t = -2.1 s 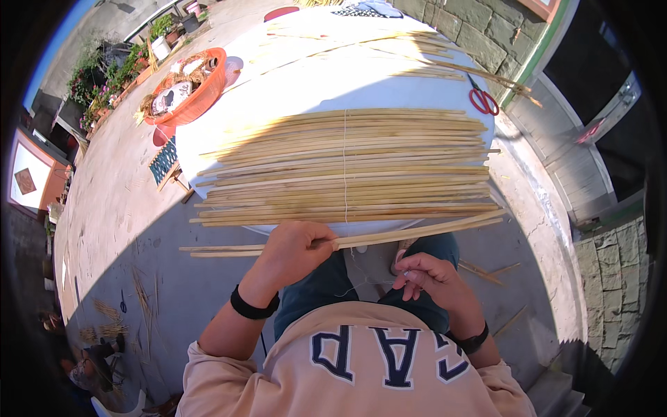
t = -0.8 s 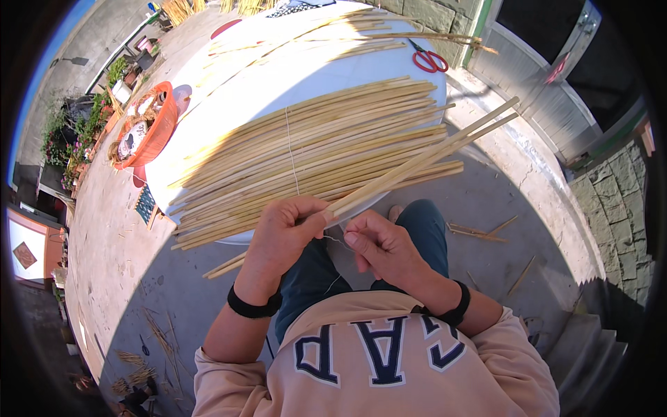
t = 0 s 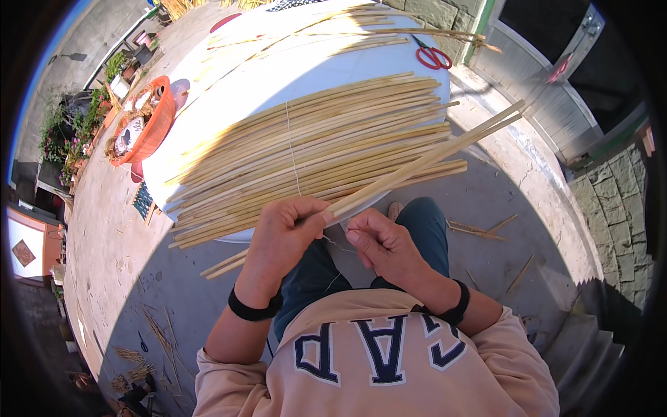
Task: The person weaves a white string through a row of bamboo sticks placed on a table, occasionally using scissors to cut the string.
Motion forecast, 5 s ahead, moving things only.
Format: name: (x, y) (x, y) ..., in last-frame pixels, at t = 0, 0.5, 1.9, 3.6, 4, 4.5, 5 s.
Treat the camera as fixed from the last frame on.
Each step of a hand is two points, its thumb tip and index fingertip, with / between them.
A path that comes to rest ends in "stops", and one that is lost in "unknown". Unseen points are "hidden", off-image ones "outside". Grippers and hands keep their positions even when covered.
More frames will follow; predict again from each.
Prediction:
pair of bamboo sticks: (342, 206) (346, 218) (359, 235) (270, 79) (274, 47) (283, 69) (292, 97)
white string: (338, 245) (344, 237) (357, 244) hidden (289, 71) (334, 12) outside
left hand: (326, 217)/(332, 217) (333, 228)/(335, 223) (348, 245)/(351, 234) (270, 85)/(270, 84) (273, 47)/(269, 49) (285, 68)/(283, 73) (290, 97)/(288, 99)
right hand: (351, 235)/(351, 236) (354, 238)/(353, 241) (366, 243)/(364, 238) unknown

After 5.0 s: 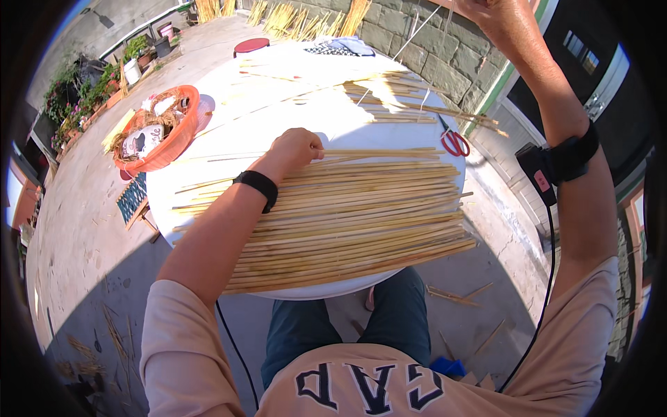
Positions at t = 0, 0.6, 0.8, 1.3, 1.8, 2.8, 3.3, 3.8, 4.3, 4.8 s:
white string: (396, 57) (413, 74) (409, 82) (416, 94) (413, 91) (360, 63) (361, 81) (375, 95) (434, 155) (431, 161)
left hand: (320, 154)/(316, 154) (317, 154)/(312, 154) (316, 155)/(313, 153) (316, 157)/(319, 155) (328, 175)/(314, 150) (334, 179)/(313, 154) (348, 181)/(326, 155) (349, 181)/(326, 153) (339, 184)/(318, 156) (335, 183)/(315, 156)
right hand: outside/(464, 2) (450, 16)/(449, 18) (446, 32)/(445, 31) (440, 55)/(441, 49) (439, 52)/(440, 48) outside outside (397, 39)/(399, 35) (453, 141)/(455, 142) (442, 158)/(440, 157)

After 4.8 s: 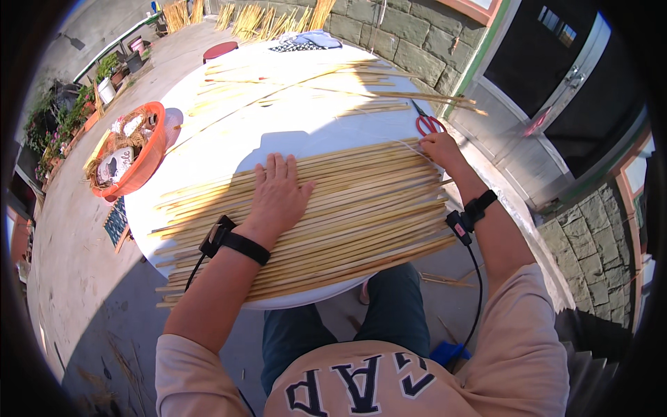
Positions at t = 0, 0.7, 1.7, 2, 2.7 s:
white string: (412, 149) (420, 146) (432, 146) (429, 146) (432, 150)
left hand: (312, 183)/(289, 157) (323, 179)/(296, 154) (331, 177)/(301, 153) unknown

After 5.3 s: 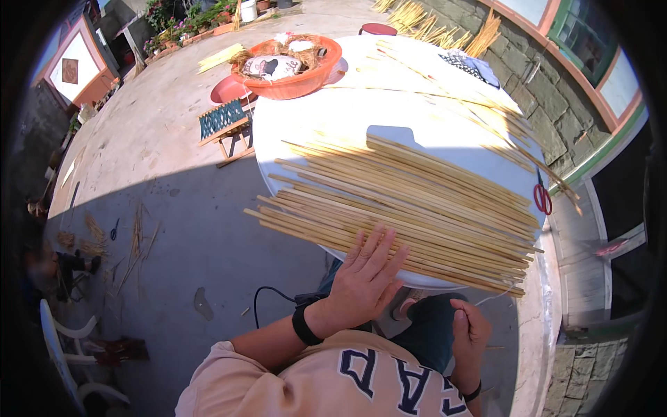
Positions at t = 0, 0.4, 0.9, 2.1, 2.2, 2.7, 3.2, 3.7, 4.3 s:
white string: (511, 290) (504, 292) (506, 292) (513, 281) (513, 283) (514, 284) (511, 280) (495, 282) (503, 281)
left hand: (400, 286)/(408, 255) (390, 276)/(374, 226) (389, 277)/(374, 227) (371, 272)/(357, 223) (371, 273)/(354, 220) (436, 264)/(438, 194) (504, 199)/(506, 171) (493, 213)/(490, 184) unknown
right hand: (457, 312)/(454, 305) (450, 304)/(445, 297) (450, 305)/(446, 298) (442, 307)/(443, 297) (442, 308)/(445, 297) (458, 315)/(463, 305) (496, 320)/(492, 315) (524, 318)/(518, 316) (522, 265)/(516, 269)

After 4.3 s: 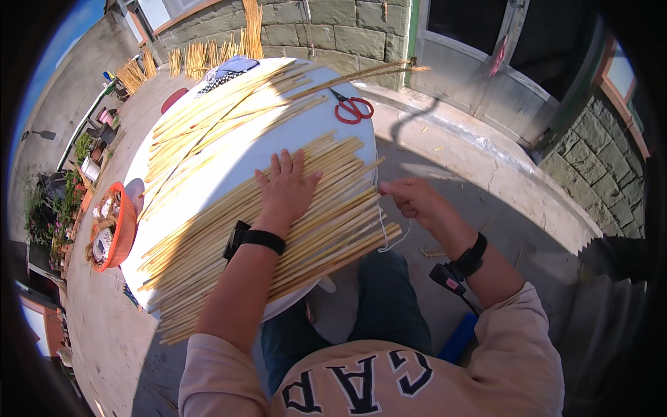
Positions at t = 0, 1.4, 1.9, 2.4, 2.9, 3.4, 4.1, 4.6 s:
white string: (381, 217) (395, 206) (416, 161) (386, 110) (389, 116) (354, 49) (242, 75) (217, 65)
right hand: (385, 186)/(386, 193) (381, 163)/(390, 164) (407, 107)/(421, 111) (386, 82)/(394, 84) (398, 96)/(403, 96) (352, 21)/(362, 21) outside outside

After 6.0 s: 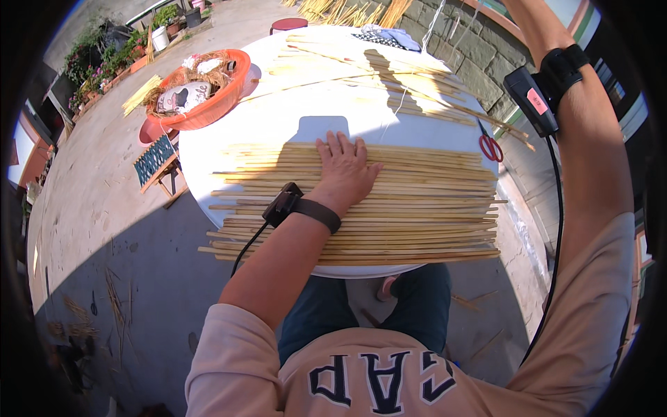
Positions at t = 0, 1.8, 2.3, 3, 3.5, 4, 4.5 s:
white string: (412, 73) hidden hidden (463, 251) (444, 219) (423, 238) (429, 220)

